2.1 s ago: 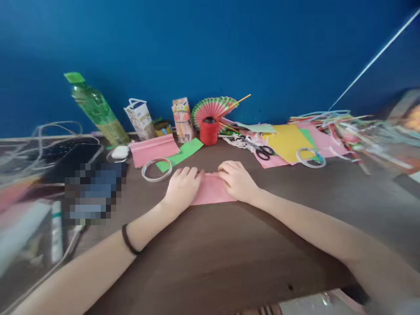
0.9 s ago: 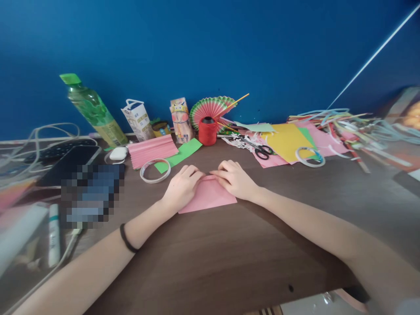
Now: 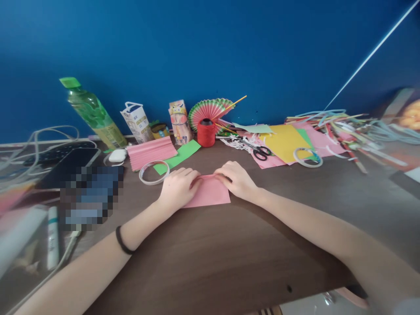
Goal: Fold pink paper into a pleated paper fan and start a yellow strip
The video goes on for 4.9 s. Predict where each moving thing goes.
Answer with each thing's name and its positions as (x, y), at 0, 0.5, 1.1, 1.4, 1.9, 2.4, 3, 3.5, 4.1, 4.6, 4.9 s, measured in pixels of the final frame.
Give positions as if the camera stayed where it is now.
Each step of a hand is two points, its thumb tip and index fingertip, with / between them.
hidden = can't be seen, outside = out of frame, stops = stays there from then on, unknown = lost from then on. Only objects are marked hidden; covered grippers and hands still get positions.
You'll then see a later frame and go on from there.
pink paper sheet: (208, 192) (207, 198) (206, 200) (202, 193) (203, 191) (205, 180) (203, 170) (204, 174) stops
left hand: (200, 180)/(198, 180) (202, 181)/(199, 187) (200, 182)/(204, 185) (192, 177)/(196, 182) (190, 176)/(189, 182) (186, 170)/(186, 172) (185, 171)/(183, 176) (186, 177)/(185, 179) (185, 181)/(185, 183) stops
right hand: (216, 176)/(214, 177) (210, 184)/(209, 178) (212, 182)/(209, 185) (217, 176)/(215, 180) (217, 173)/(216, 177) (220, 163)/(218, 164) (222, 166)/(221, 169) (221, 176)/(225, 178) (222, 180)/(225, 179) stops

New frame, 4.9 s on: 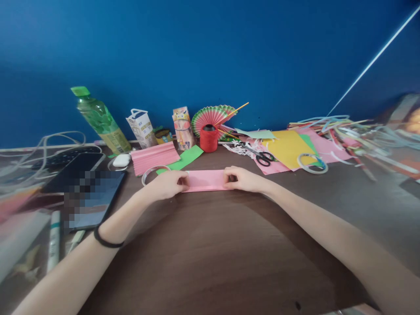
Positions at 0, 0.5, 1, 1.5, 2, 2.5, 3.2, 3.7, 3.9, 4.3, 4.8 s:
pink paper sheet: (206, 180) (207, 180) (208, 179) (206, 181) (205, 178) (207, 188) (208, 196) stops
left hand: (187, 189)/(186, 190) (186, 190)/(201, 190) (190, 190)/(201, 193) (187, 189)/(191, 190) (188, 184)/(190, 187) (191, 175)/(192, 179) (186, 184)/(187, 188) (183, 185)/(188, 191) (185, 187)/(189, 192) (187, 198)/(191, 201) (192, 202)/(199, 188)
right hand: (225, 187)/(229, 186) (222, 187)/(211, 188) (226, 186)/(207, 192) (231, 191)/(216, 191) (224, 184)/(214, 184) (223, 174)/(219, 174) (222, 181)/(219, 184) (231, 182)/(226, 186) (230, 184)/(225, 188) (230, 191)/(226, 194) (223, 192)/(212, 184)

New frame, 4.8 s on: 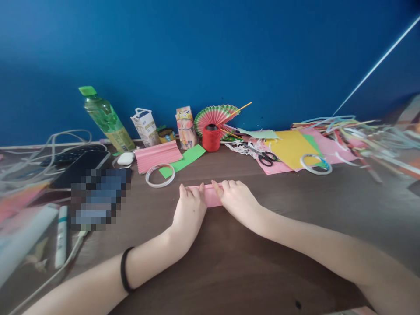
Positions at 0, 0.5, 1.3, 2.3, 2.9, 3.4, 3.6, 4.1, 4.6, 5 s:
pink paper sheet: (211, 196) (211, 196) (208, 193) (209, 176) (210, 178) stops
left hand: (194, 200)/(201, 186) (195, 191)/(199, 191) (189, 184)/(195, 186) (194, 181)/(193, 182) (198, 185)/(198, 187) (196, 184)/(196, 187) (195, 186)/(195, 189) (194, 186)/(196, 188) (194, 186)/(196, 187) (195, 185)/(202, 180)
right hand: (225, 191)/(214, 183) (224, 188)/(214, 183) (220, 180)/(212, 176) (225, 180)/(224, 181) (222, 186)/(214, 185) (224, 180)/(223, 182) stops

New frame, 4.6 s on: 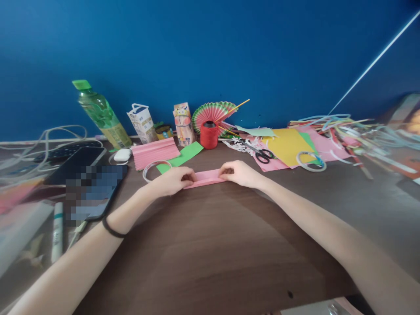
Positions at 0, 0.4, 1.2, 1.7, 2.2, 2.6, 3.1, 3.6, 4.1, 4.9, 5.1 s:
left hand: (191, 183)/(193, 184) (192, 182)/(199, 177) (186, 183)/(210, 183) (190, 183)/(211, 184) (192, 185)/(203, 186) (189, 173)/(190, 176) (188, 174)/(188, 176) (187, 177)/(187, 182) (188, 179)/(187, 182) (186, 192)/(188, 195) (187, 194)/(188, 197)
right hand: (221, 177)/(220, 178) (222, 177)/(220, 178) (221, 179)/(219, 178) (224, 181)/(213, 182) (226, 184)/(222, 182) (227, 166)/(224, 170) (226, 173)/(223, 174) (226, 171)/(224, 175) (233, 176)/(226, 178) (231, 184)/(229, 186) (232, 187)/(229, 190)

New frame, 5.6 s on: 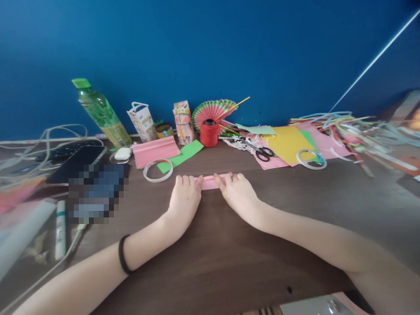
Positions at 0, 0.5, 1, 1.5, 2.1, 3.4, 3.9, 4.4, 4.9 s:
pink paper sheet: (209, 182) (209, 183) (206, 174) (202, 175) (202, 177) (202, 177) (202, 178) (203, 177) (206, 178)
left hand: (192, 189)/(200, 177) (197, 182)/(198, 183) (191, 169)/(194, 171) (186, 170)/(189, 173) (185, 183)/(182, 184) (186, 178)/(184, 181) (186, 179)/(184, 181) (185, 178)/(186, 182) (188, 181)/(201, 180)
right hand: (228, 185)/(216, 176) (222, 179)/(216, 179) (220, 167)/(216, 165) (220, 169)/(215, 167) (217, 178)/(218, 179) (218, 175)/(220, 177) (218, 176)/(221, 177) (219, 176)/(220, 177) (218, 176)/(208, 179)

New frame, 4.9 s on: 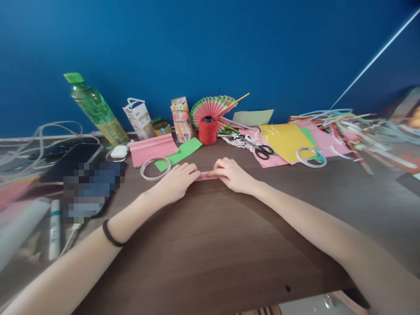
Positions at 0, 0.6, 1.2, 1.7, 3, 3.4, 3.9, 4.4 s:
left hand: (185, 179)/(199, 179) (194, 177)/(190, 181) (190, 177)/(193, 177) (187, 178)/(188, 181) (189, 182)/(192, 187) (186, 183)/(191, 184) (183, 178)/(187, 180) (187, 181)/(193, 183)
right hand: (217, 174)/(206, 177) (217, 177)/(214, 174) (219, 171)/(217, 172) (219, 171)/(218, 175) (223, 178)/(219, 182) (229, 177)/(220, 177) (226, 171)/(222, 175) (227, 173)/(221, 177)

